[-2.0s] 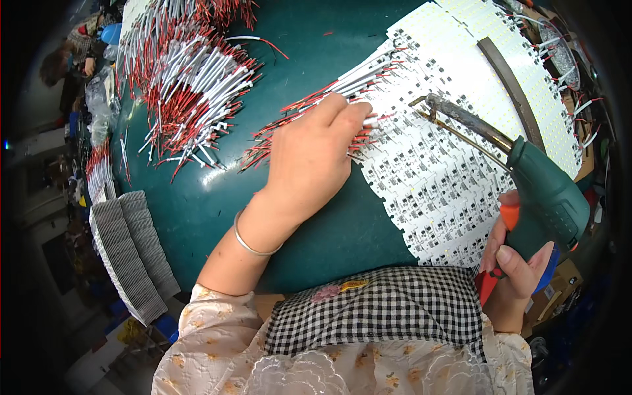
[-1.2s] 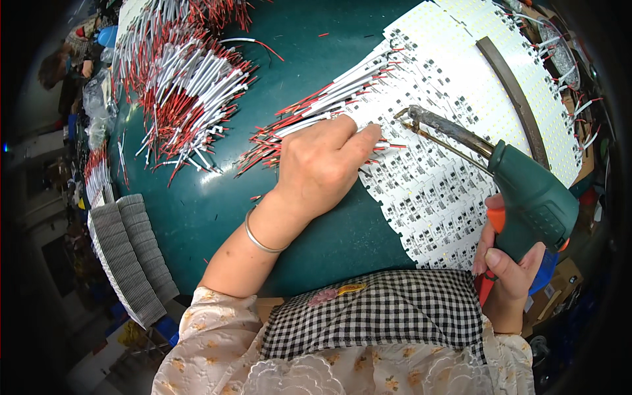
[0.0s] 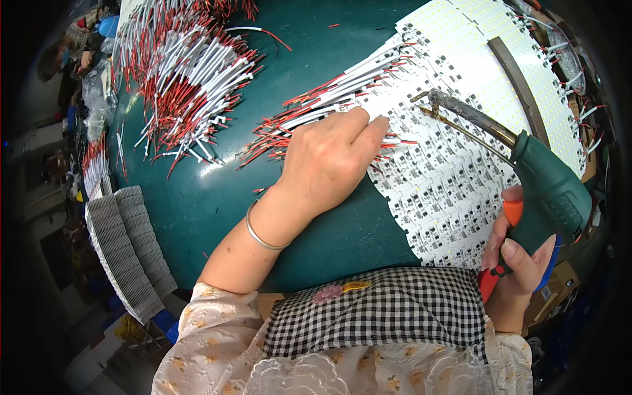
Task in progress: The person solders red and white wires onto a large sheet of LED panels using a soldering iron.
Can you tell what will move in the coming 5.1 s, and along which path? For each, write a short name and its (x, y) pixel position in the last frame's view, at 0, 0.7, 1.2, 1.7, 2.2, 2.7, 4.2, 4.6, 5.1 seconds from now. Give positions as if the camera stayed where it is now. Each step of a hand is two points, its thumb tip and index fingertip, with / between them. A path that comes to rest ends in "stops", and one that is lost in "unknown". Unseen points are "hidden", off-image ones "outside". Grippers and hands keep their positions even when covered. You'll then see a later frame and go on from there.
green soldering gun: (537, 170) (509, 191) (536, 184) (570, 175) (543, 171) (534, 170) (537, 168) (530, 180) (512, 190)
small bunch of red and white wires: (382, 148) (382, 156) (387, 157) (389, 132) (382, 133) (387, 137) (390, 134) (381, 133) (388, 144)
left hand: (353, 143)/(384, 122) (358, 147)/(388, 129) (364, 149)/(389, 132) (363, 128)/(397, 101) (354, 125)/(389, 103) (361, 127)/(391, 113) (361, 130)/(395, 114) (356, 133)/(396, 122) (372, 132)/(398, 124)
right hand: (507, 240)/(509, 187) (478, 258)/(490, 210) (501, 252)/(510, 204) (536, 247)/(547, 188) (516, 242)/(522, 189) (510, 240)/(517, 188) (513, 235)/(518, 187) (497, 251)/(510, 197) (482, 256)/(495, 210)

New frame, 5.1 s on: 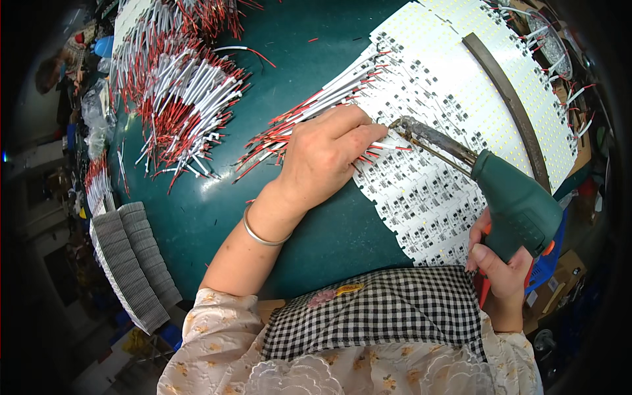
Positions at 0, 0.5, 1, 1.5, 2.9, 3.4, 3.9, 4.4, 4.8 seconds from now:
green soldering gun: (500, 184) (541, 173) (544, 169) (528, 163) (531, 155) (521, 175) (511, 182) (598, 183) (548, 154)
small bunch of red and white wires: (372, 149) (374, 151) (373, 131) (371, 138) (373, 142) (368, 141) (372, 148) (365, 145) (367, 128)
left hand: (357, 139)/(380, 129) (362, 143)/(381, 131) (354, 119)/(379, 107) (347, 132)/(379, 115) (355, 135)/(378, 117) (352, 132)/(385, 118) (360, 137)/(386, 124) (349, 139)/(384, 114) (348, 110)/(375, 87)
right hand: (473, 252)/(483, 206) (510, 240)/(514, 188) (514, 242)/(516, 188) (507, 233)/(509, 184) (504, 225)/(507, 178) (491, 244)/(502, 196) (481, 246)/(493, 205) (557, 253)/(573, 191) (528, 227)/(536, 170)

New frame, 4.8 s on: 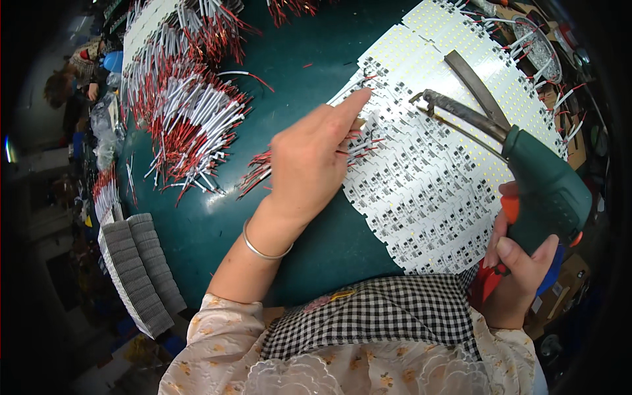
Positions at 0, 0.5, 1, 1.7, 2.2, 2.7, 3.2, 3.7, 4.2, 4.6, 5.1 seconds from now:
green soldering gun: (530, 161) (520, 170) (508, 166) (490, 167) (522, 166) (511, 181) (502, 181) (531, 176) (578, 184) (532, 171) (519, 165)
small bunch of red and white wires: (355, 147) (369, 149) (372, 153) (372, 153) (371, 150) (377, 158) (378, 159) (383, 161) (362, 141) (365, 140) (375, 146)
left hand: (339, 131)/(360, 110) (350, 145)/(378, 125) (352, 147)/(375, 130) (344, 149)/(378, 128) (343, 147)/(378, 127) (355, 148)/(386, 134) (358, 149)/(386, 134) (359, 153)/(388, 134) (347, 128)/(372, 108) (371, 130)/(376, 121) (358, 140)/(384, 119)
right hand: (509, 232)/(521, 177) (498, 235)/(508, 187) (486, 235)/(496, 189) (468, 240)/(477, 196) (493, 239)/(505, 184) (478, 255)/(490, 203) (479, 245)/(490, 201) (498, 244)/(505, 198) (532, 258)/(544, 201) (499, 246)/(514, 187) (497, 235)/(507, 186)

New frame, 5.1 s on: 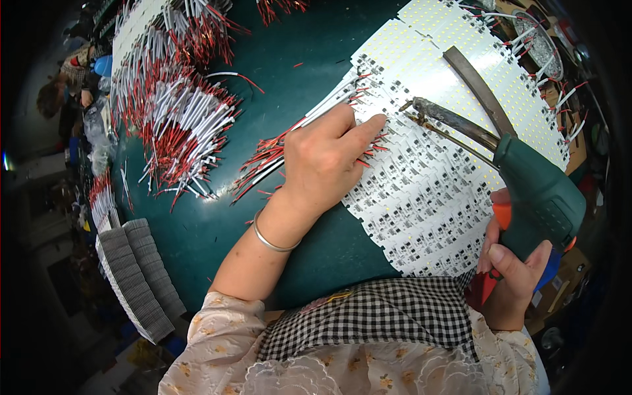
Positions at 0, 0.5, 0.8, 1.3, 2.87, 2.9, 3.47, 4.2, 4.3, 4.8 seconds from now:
green soldering gun: (521, 169) (503, 161) (500, 161) (528, 154) (536, 173) (535, 172) (571, 177) (525, 164) (523, 164) (516, 161)
small bunch of red and white wires: (370, 148) (371, 149) (373, 149) (376, 149) (373, 151) (370, 150) (363, 138) (375, 140) (375, 141) (370, 139)
left hand: (353, 142)/(379, 121) (350, 145)/(381, 121) (351, 145)/(380, 121) (352, 145)/(380, 121) (367, 142)/(386, 129) (370, 138)/(385, 125) (353, 117)/(371, 99) (350, 136)/(383, 113) stops
right hand: (497, 242)/(507, 190) (475, 240)/(492, 182) (475, 237)/(488, 191) (501, 226)/(507, 179) (502, 247)/(511, 195) (502, 246)/(511, 195) (534, 243)/(549, 191) (497, 235)/(508, 186) stops

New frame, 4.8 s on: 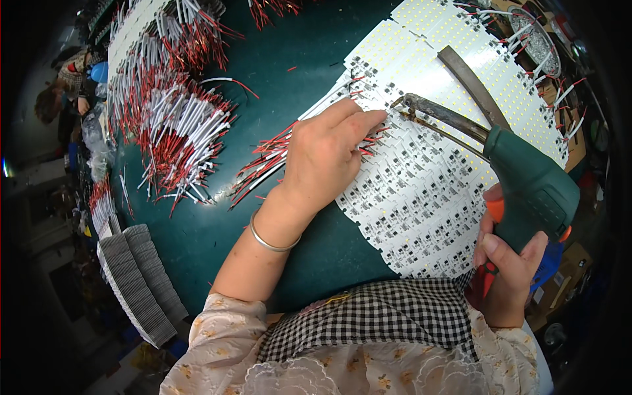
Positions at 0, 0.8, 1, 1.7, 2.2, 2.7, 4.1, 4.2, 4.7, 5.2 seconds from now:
green soldering gun: (513, 161) (502, 159) (504, 163) (536, 173) (521, 174) (501, 164) (505, 186) (502, 189) (538, 176) (579, 160)
small bunch of red and white wires: (365, 142) (365, 142) (366, 143) (363, 139) (369, 146) (373, 145) (380, 154) (381, 155) (379, 156) (380, 125)
left hand: (344, 137)/(381, 114) (345, 137)/(382, 116) (345, 138)/(383, 116) (349, 137)/(386, 115) (352, 140)/(384, 119) (352, 140)/(385, 119) (365, 144)/(387, 124) (366, 142)/(388, 124) (365, 139)/(388, 123) (370, 101)/(384, 86)
right hand: (490, 236)/(502, 182) (478, 234)/(490, 182) (473, 245)/(483, 194) (501, 249)/(515, 191) (494, 245)/(504, 198) (472, 239)/(481, 192) (472, 250)/(485, 208) (474, 249)/(490, 206) (502, 250)/(514, 194) (541, 236)/(553, 178)

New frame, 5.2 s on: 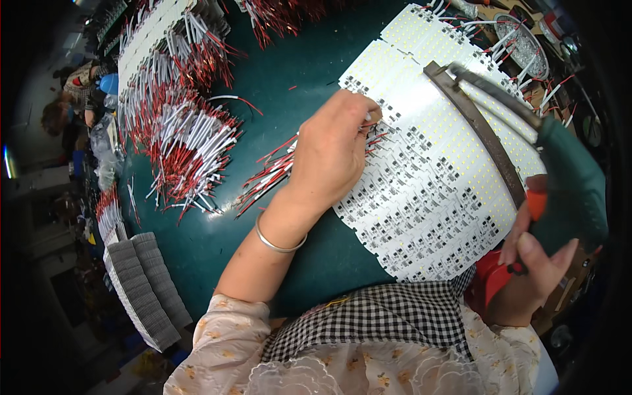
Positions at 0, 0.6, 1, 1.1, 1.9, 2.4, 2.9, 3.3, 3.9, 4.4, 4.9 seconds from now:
green soldering gun: (563, 156) (522, 159) (515, 157) (514, 158) (500, 151) (496, 147) (491, 148) (493, 150) (522, 163) (501, 172) (510, 173)
small bunch of red and white wires: (370, 138) (352, 138) (361, 135) (366, 139) (370, 145) (370, 143) stops
left hand: (361, 116)/(373, 102) (337, 127)/(362, 102) (344, 132)/(367, 115) (344, 133)/(371, 116) (342, 138)/(374, 117) (343, 137)/(374, 115) (341, 139)/(373, 117) (343, 138)/(375, 116) (340, 136)/(376, 116) (345, 137)/(380, 119) (347, 136)/(383, 120)
right hand: (527, 231)/(539, 177) (492, 237)/(505, 178) (493, 226)/(501, 180) (491, 229)/(500, 180) (478, 224)/(489, 175) (475, 220)/(488, 171) (469, 225)/(480, 173) (471, 227)/(478, 182) (490, 239)/(504, 183) (474, 242)/(486, 193) (475, 242)/(486, 199)

